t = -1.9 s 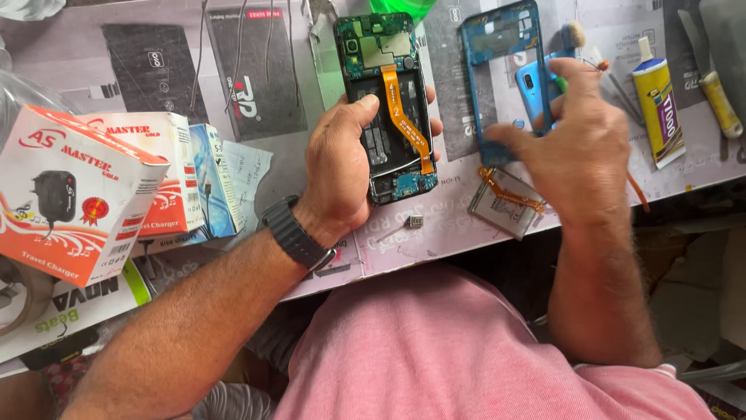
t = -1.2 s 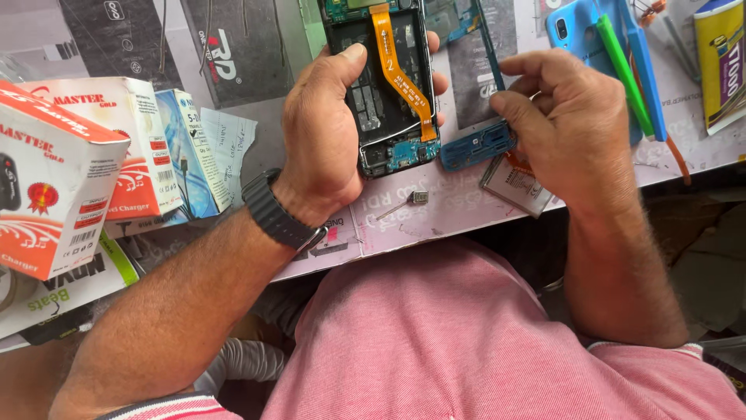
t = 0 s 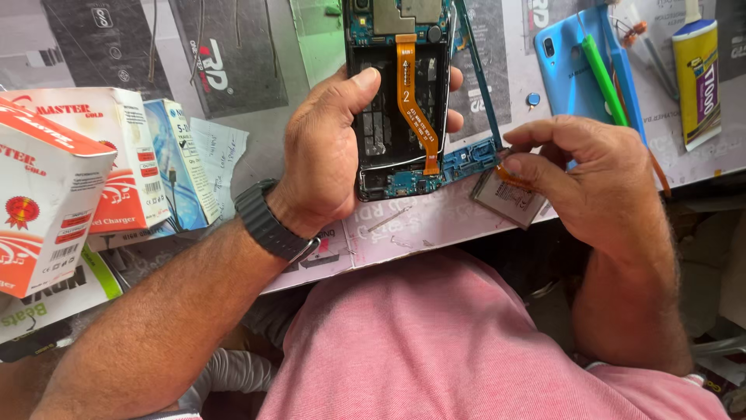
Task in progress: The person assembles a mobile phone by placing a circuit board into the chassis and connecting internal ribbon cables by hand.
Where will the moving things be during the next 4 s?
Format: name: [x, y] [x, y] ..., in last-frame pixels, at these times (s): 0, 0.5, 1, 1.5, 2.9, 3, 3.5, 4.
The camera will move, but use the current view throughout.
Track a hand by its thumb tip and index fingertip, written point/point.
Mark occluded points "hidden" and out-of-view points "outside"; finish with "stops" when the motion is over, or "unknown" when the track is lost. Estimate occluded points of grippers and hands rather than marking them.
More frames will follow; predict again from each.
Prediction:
left hand: [362, 69]/[432, 55] [362, 67]/[430, 53] [355, 68]/[418, 58] stops
right hand: [511, 160]/[514, 135] [499, 170]/[494, 145] [503, 160]/[494, 145] [493, 157]/[483, 146] [484, 170]/[476, 149] [483, 170]/[478, 151] [487, 172]/[478, 154] [487, 163]/[481, 151]

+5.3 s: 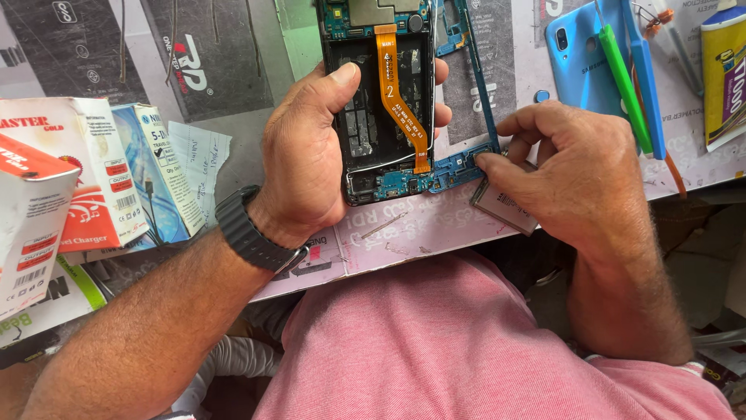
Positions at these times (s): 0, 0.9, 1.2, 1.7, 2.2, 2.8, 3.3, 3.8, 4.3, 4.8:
blue phone mid-frame: [455, 93] [481, 108] [460, 119] [456, 114] stops
small square speaker module: hidden [490, 179] [468, 182] [463, 183] hidden hidden hidden hidden hidden hidden
left hand: [343, 68]/[409, 57] [327, 74]/[406, 64] [352, 98]/[407, 62] [359, 106]/[415, 65] [358, 112]/[414, 67] [353, 107]/[407, 55] [362, 115]/[420, 61] [369, 87]/[415, 60] [366, 92]/[409, 64] [355, 108]/[411, 57]
right hand: [485, 161]/[505, 127] [512, 168]/[521, 139] [490, 172]/[514, 124] [484, 167]/[522, 145] [426, 181]/[425, 168] [446, 173]/[443, 162] [439, 162]/[436, 170] [437, 170]/[435, 179] [435, 172]/[433, 179] [479, 153]/[480, 136]

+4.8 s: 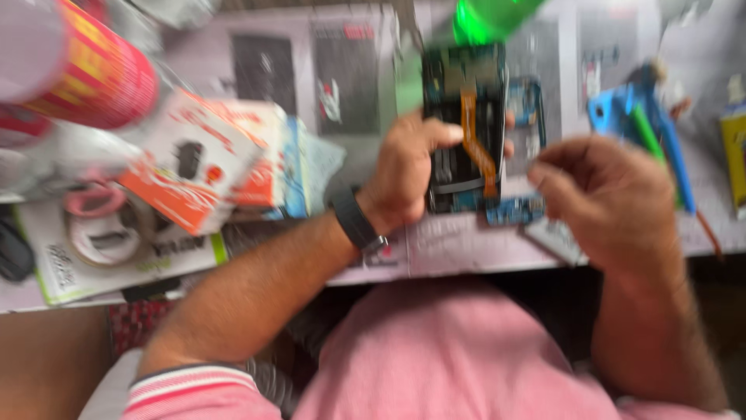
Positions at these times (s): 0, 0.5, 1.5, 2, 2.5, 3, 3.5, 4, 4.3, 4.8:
left hand: [452, 128]/[494, 101] [452, 124]/[493, 97] [447, 117]/[489, 98] [444, 116]/[485, 96] [448, 126]/[489, 95] [446, 120]/[485, 93] [446, 122]/[488, 99] [454, 128]/[475, 112] [456, 129]/[465, 115] [454, 127]/[463, 112]
right hand: [535, 175]/[536, 164] [500, 186]/[511, 166] [509, 197]/[510, 167] [499, 207]/[506, 169] [493, 198]/[498, 176] [500, 206]/[498, 169] [496, 208]/[501, 171] [495, 205]/[501, 172] [497, 207]/[503, 169] [511, 201]/[507, 166]

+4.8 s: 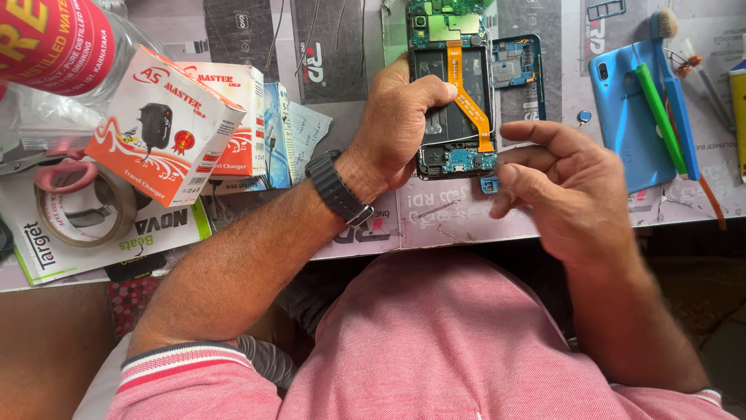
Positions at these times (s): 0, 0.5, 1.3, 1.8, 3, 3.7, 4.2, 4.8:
open phone chassis with circuit boards: [452, 85] [443, 99] [439, 112] [444, 103] stops
left hand: [447, 87]/[457, 70] [442, 94]/[453, 70] [441, 125]/[440, 78] [448, 115]/[441, 65] [440, 121]/[434, 54] [433, 121]/[421, 59] [434, 122]/[421, 55] [434, 123]/[422, 49]
right hand: [510, 166]/[505, 128] [605, 177]/[612, 160] [582, 174]/[585, 152] [482, 154]/[493, 128] [522, 141]/[531, 123] [490, 170]/[481, 115] [481, 172]/[476, 125] [477, 184]/[465, 134]

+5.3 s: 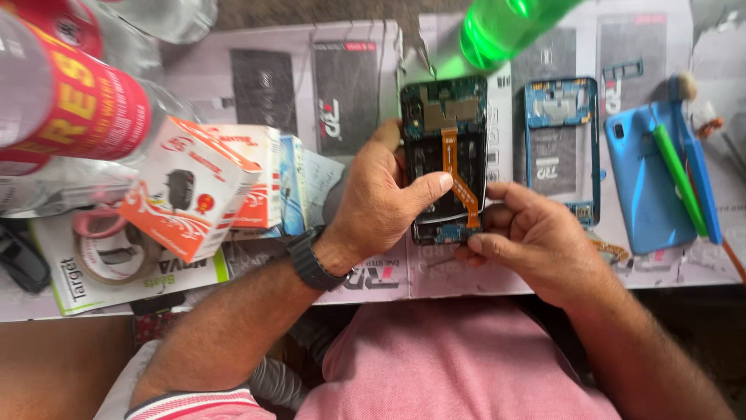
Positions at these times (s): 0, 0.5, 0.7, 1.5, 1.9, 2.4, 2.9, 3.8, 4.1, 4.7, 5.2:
open phone chassis with circuit boards: [445, 161] [446, 172] [443, 173] [430, 174] [429, 178] [434, 173] [440, 160] [432, 155] stops
left hand: [447, 176]/[443, 133] [445, 166]/[442, 146] [441, 161]/[441, 140] [427, 147]/[426, 138] [424, 147]/[425, 138] [417, 144]/[428, 135] [427, 175]/[421, 118] [424, 168]/[417, 120] [422, 168]/[413, 113] stops
right hand: [474, 236]/[464, 191] [472, 245]/[459, 206] [470, 248]/[455, 210] [466, 251]/[454, 214] [467, 249]/[457, 212] [468, 244]/[458, 203] [477, 249]/[482, 186] [482, 230]/[484, 201] stops

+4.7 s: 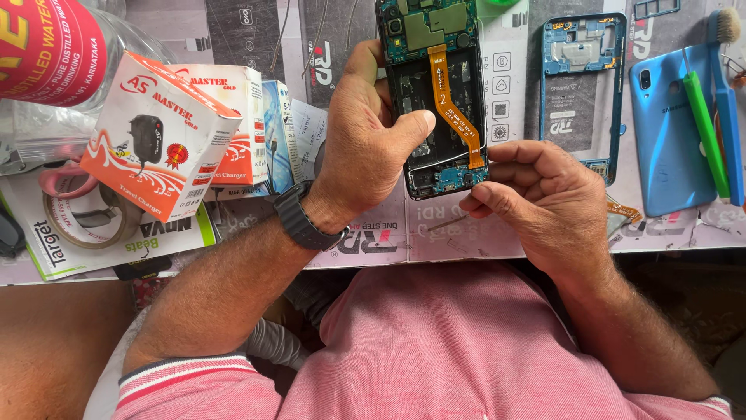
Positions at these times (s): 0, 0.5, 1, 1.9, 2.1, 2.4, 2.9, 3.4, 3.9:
blue phone mid-frame: [580, 98] [580, 98] [580, 98] [580, 98] [587, 109] [613, 136] [603, 129] [605, 113] [537, 112]
small square speaker module: [597, 170] [597, 170] [597, 170] [597, 170] [613, 166] [653, 187] [641, 185] stops
loose narrow orange ribbon cable: [622, 210] [622, 210] [616, 209] [604, 208] [621, 220] [632, 233] [623, 220] [603, 253] [603, 253]
silver phone battery: [631, 221] [631, 221] [631, 221] [631, 221] [613, 223] [610, 241] [586, 244] stops
left hand: [425, 114]/[413, 48] [427, 118]/[413, 49] [435, 113]/[422, 52] [430, 114]/[416, 53] [425, 117]/[413, 53] [426, 119]/[414, 57] [430, 115]/[420, 56] [423, 115]/[414, 60] [435, 118]/[427, 60]
right hand: [486, 183]/[489, 150] [486, 184]/[490, 151] [491, 192]/[501, 148] [626, 210]/[632, 196] [650, 243]/[649, 227] [648, 264]/[638, 238] [626, 250]/[623, 218] [571, 173]/[646, 132] [610, 183]/[675, 159]

